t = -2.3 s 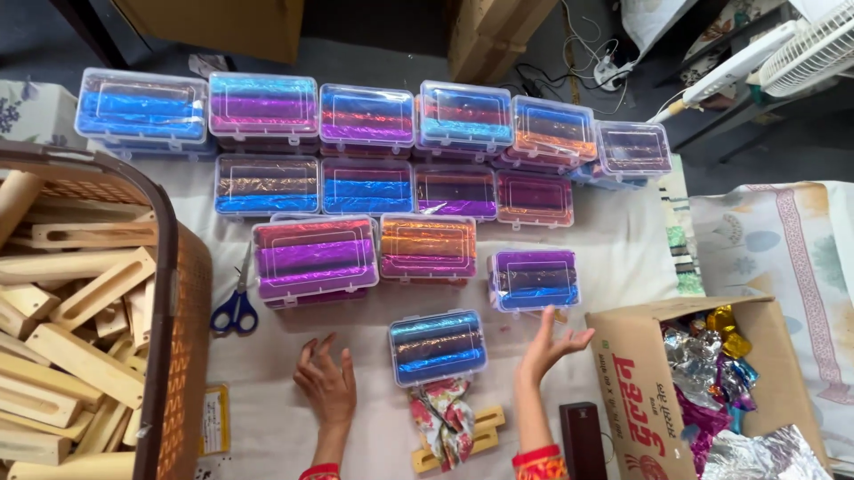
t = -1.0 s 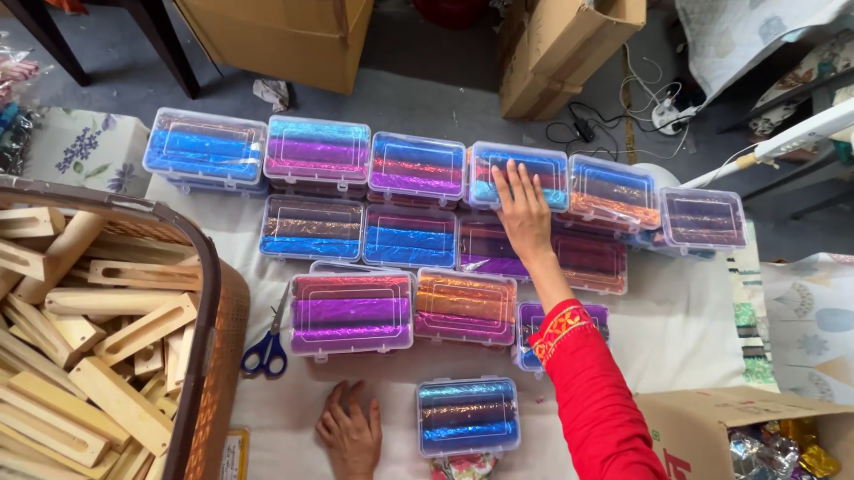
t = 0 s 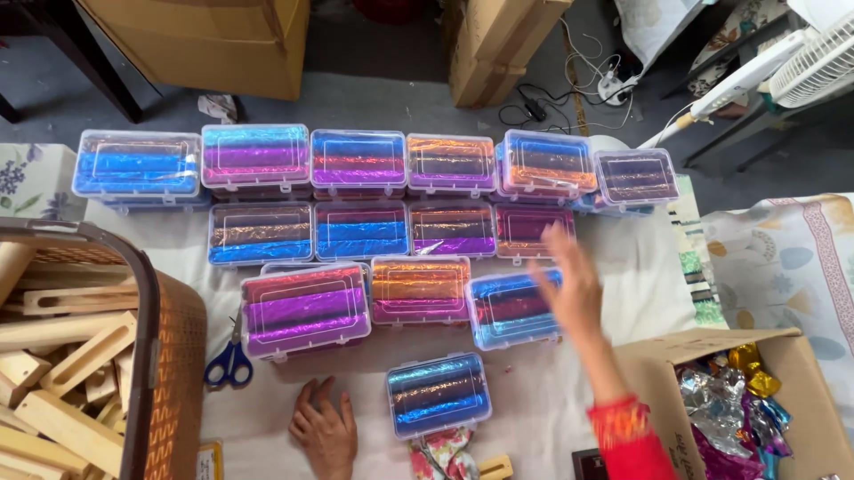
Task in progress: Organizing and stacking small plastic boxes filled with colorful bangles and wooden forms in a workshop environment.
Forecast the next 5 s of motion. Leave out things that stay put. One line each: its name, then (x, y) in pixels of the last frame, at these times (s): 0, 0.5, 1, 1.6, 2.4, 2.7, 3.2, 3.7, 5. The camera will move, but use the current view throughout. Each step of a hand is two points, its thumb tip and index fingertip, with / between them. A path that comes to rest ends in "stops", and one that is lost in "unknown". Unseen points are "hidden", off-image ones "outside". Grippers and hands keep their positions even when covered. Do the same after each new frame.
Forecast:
clear box of blue, brown and orange bangles: (548, 163) (548, 164) (598, 245) (606, 294) (623, 319) stops
clear box of dark brown bangles: (635, 176) (635, 176) (635, 176) (635, 176) (645, 247) (632, 287) (635, 280) (635, 280) hidden
clear box of turquoise, purple and red bangles: hidden hidden (532, 173) (532, 173) (532, 173) (532, 173) (537, 167) (547, 186) (652, 275)
right hand: (531, 264)/(548, 232) (523, 201)/(531, 160) (600, 277)/(616, 234) (598, 269)/(615, 247) (630, 261)/(619, 262) (606, 302)/(613, 304) (511, 207)/(526, 163) (510, 221)/(525, 178) (486, 209)/(483, 170)

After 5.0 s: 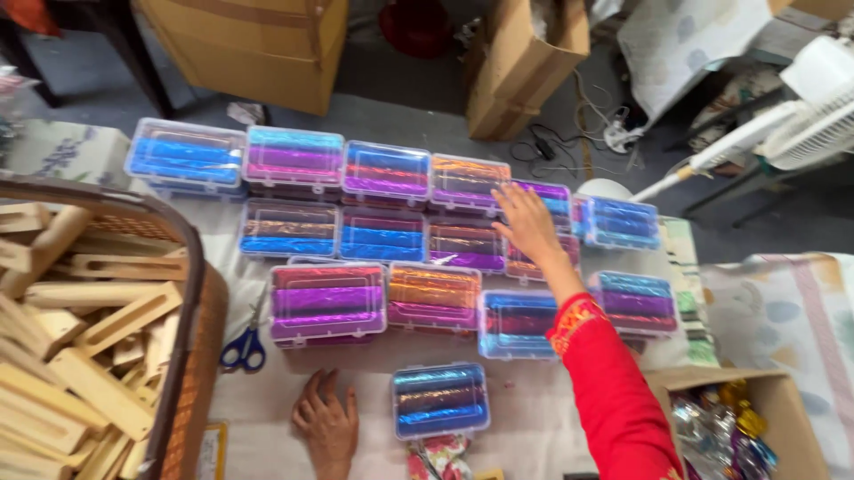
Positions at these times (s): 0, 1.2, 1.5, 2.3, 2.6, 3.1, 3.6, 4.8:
clear box of orange, brown and purple bangles: (470, 183) (443, 435) (451, 410) (427, 380) (437, 371) stops
clear box of blue, red and purple bangles: (386, 171) (386, 171) (386, 171) (386, 171) (386, 171) (394, 166) (401, 170) (345, 300)
left hand: (349, 389)/(329, 371) (348, 388)/(327, 371) (347, 397)/(325, 378) (397, 422)/(370, 393) (391, 413)/(351, 379) (359, 399)/(326, 383) (357, 395)/(329, 378) (342, 412)/(324, 393)
right hand: (494, 225)/(495, 188) (472, 474)/(434, 434) (456, 448)/(438, 410) (475, 389)/(470, 377) (497, 387)/(501, 371) (419, 168)/(446, 161) (416, 173)/(455, 169) (398, 349)/(420, 310)

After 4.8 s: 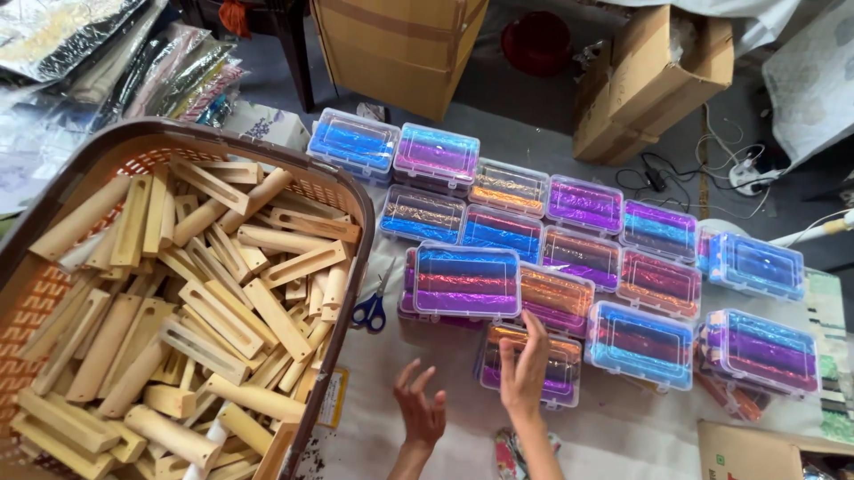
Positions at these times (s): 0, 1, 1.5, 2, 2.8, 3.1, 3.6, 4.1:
clear box of blue, red and purple bangles: (467, 280) (467, 280) (467, 280) (467, 280) (486, 291) (478, 297) (495, 294) (506, 171)
clear box of turquoise, purple and pink bangles: (436, 152) (444, 176) (432, 217) (440, 224) (440, 224) (440, 224) (440, 224) (433, 208)
clear box of grey and bright blue bangles: (354, 140) (354, 140) (354, 140) (367, 154) (412, 149) (406, 148) (413, 147) (402, 134)
left hand: (441, 387)/(428, 366) (447, 196)/(470, 180) (420, 231)/(431, 233) (373, 161)/(333, 151) (419, 171)/(390, 161) (432, 182)/(432, 145) (457, 163)/(444, 130) (417, 211)/(385, 202)
right hand: (507, 340)/(530, 312) (528, 351)/(538, 323) (522, 357)/(531, 329) (513, 347)/(534, 328) (512, 334)/(530, 318) (515, 324)/(523, 313) (540, 321)/(541, 311) (537, 189)/(537, 190)

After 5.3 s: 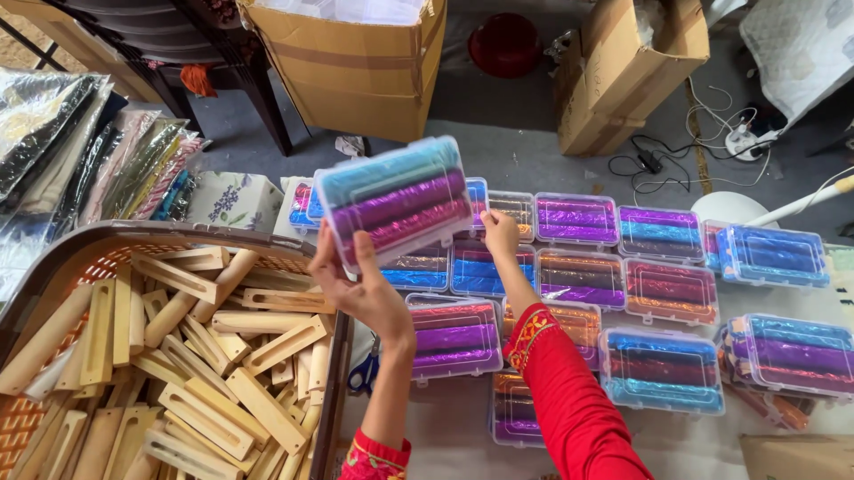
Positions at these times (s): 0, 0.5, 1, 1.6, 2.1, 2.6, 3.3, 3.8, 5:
clear box of blue, red and purple bangles: (467, 203) (466, 203) (438, 194) stops
clear box of turquoise, purple and pink bangles: (395, 203) (387, 204) (429, 261) (579, 256) (530, 206) (524, 202) stops
clear box of red and purple bangles: (451, 339) (451, 339) (451, 339) (451, 339) (451, 339) (451, 339) (451, 339) (545, 279) (606, 203)
left hand: (362, 237)/(343, 231) (343, 245)/(325, 240) (382, 303)/(364, 296) (449, 431)/(439, 413) (445, 425)/(424, 410) stops
right hand: (481, 211)/(483, 211) (486, 210)/(483, 213) (573, 272)/(508, 249) (626, 287)/(620, 286) (564, 222)/(564, 223) (555, 217)/(552, 225) (473, 373)/(471, 313) (569, 289)/(541, 278) (654, 231)/(690, 185)

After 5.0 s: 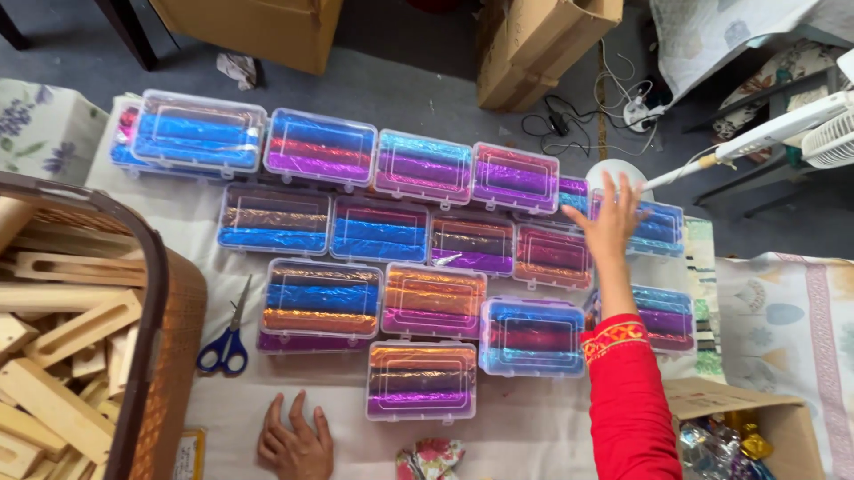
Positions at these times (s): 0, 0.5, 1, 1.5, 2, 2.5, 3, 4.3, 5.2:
clear box of blue, maroon and turquoise bangles: (532, 337) (532, 337) (532, 337) (532, 337) (532, 345) (578, 289) (572, 186) stops
clear box of blue bangles: (645, 227) (645, 227) (621, 208) (593, 201) (623, 224) stops
clear box of purple, black and blue bangles: hidden hidden hidden hidden hidden (533, 342) (533, 342) (555, 338) (479, 171)
right hand: (555, 214)/(594, 171) (539, 221)/(579, 175) (581, 219)/(610, 196) (554, 224)/(572, 200) (506, 398)/(519, 347) (557, 330)/(573, 298) (555, 220)/(560, 182) (535, 371)/(542, 348) (469, 200)/(456, 172)

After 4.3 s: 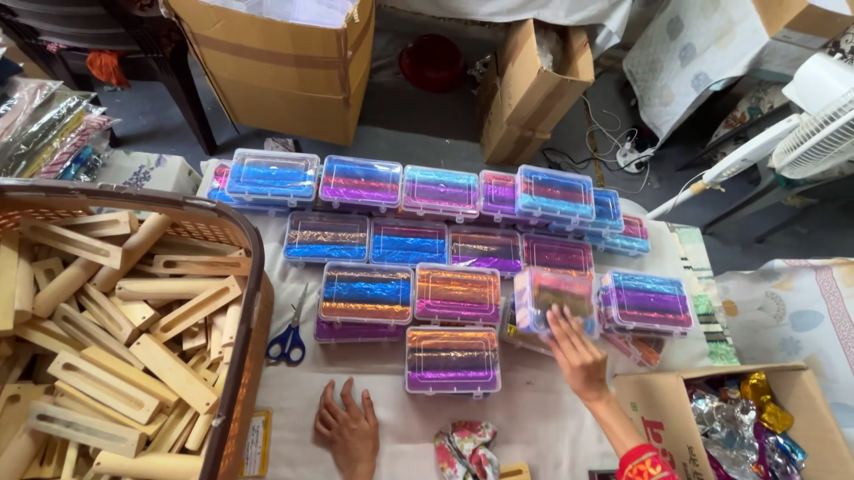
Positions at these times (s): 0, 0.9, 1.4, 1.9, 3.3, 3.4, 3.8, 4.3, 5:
clear box of orange, brown and purple bangles: (452, 360) (452, 360) (452, 360) (453, 363) (387, 174) stops
clear box of purple, black and blue bangles: (556, 301) (479, 184) stops
clear box of orange and pink bangles: (458, 293) (458, 293) (458, 293) (458, 293) (458, 293) (458, 293) (454, 292) (468, 282) (291, 170)
right hand: (545, 335)/(547, 310) (475, 210)/(461, 188) (496, 314)/(506, 288) (459, 397)/(442, 371) (418, 257)/(426, 233) (435, 301)/(446, 275) (461, 323)/(448, 299) (472, 323)/(463, 292) (302, 197)/(282, 171)

